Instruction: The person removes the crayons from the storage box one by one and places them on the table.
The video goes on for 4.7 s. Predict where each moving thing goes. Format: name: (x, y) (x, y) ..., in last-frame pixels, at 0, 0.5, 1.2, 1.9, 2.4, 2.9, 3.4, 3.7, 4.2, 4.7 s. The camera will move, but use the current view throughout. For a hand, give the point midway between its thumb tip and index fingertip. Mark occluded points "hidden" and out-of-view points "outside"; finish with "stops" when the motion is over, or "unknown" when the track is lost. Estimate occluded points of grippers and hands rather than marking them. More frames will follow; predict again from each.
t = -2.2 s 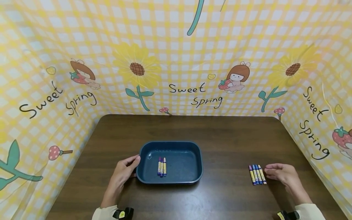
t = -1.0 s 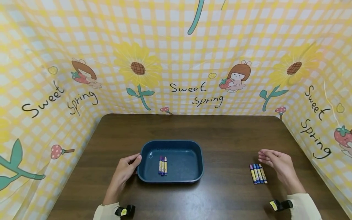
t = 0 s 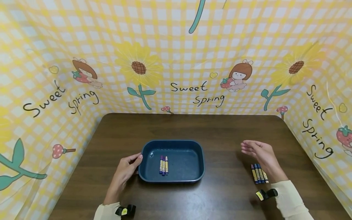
right hand: (237, 141) (224, 138) (211, 134) (198, 135) (187, 138) (176, 142) (164, 149) (163, 153) (164, 154) (162, 159)

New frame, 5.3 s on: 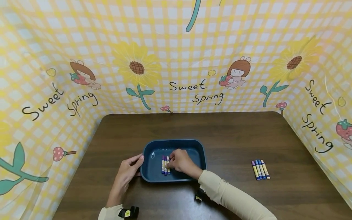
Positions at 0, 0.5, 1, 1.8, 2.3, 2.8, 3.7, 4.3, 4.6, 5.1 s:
pale pink crayon: (168, 166) (169, 164) (171, 164) (171, 161) (172, 155) (181, 151) (202, 142) (217, 142) (225, 143) (236, 146)
right hand: (161, 163) (163, 163) (163, 164) (164, 160) (166, 153) (174, 149) (195, 140) (211, 140) (217, 141) (227, 143)

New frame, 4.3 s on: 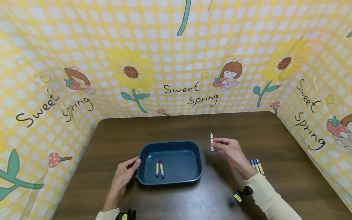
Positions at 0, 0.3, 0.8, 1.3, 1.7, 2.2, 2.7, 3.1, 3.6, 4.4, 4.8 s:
pale pink crayon: (212, 143) (220, 144) (230, 146) (241, 149) (251, 150) (261, 154) (265, 157) (266, 163) (266, 164) (265, 168) (263, 168)
right hand: (206, 141) (212, 142) (222, 144) (235, 146) (245, 148) (253, 152) (257, 157) (258, 162) (258, 165) stops

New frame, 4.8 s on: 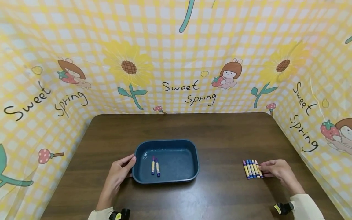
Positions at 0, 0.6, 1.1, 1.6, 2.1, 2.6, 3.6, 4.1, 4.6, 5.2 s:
right hand: (252, 166) (255, 161) (251, 154) (240, 148) (226, 142) (209, 138) (184, 136) (171, 141) (156, 148) (152, 156)

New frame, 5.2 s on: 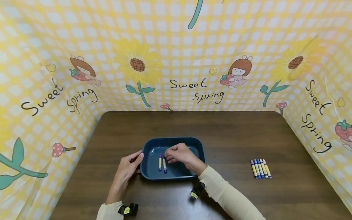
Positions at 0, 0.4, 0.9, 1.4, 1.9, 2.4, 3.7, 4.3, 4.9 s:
purple crayon: (164, 164) (164, 164) (164, 164) (164, 163) (166, 163) (166, 164) (178, 146) (189, 141) (204, 138)
right hand: (160, 153) (160, 156) (158, 161) (156, 164) (159, 163) (160, 164) (172, 146) (183, 141) (198, 137)

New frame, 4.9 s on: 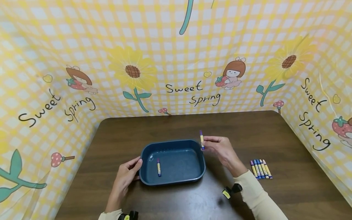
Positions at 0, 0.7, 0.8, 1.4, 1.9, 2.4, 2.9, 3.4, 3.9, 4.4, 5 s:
purple crayon: (202, 141) (221, 143) (224, 143) (242, 145) (253, 148) (263, 148) (271, 154) (274, 160) (274, 167) (271, 168) (271, 167)
right hand: (196, 140) (214, 141) (217, 142) (235, 143) (246, 146) (255, 147) (263, 152) (264, 160) (266, 167) (264, 166) (263, 166)

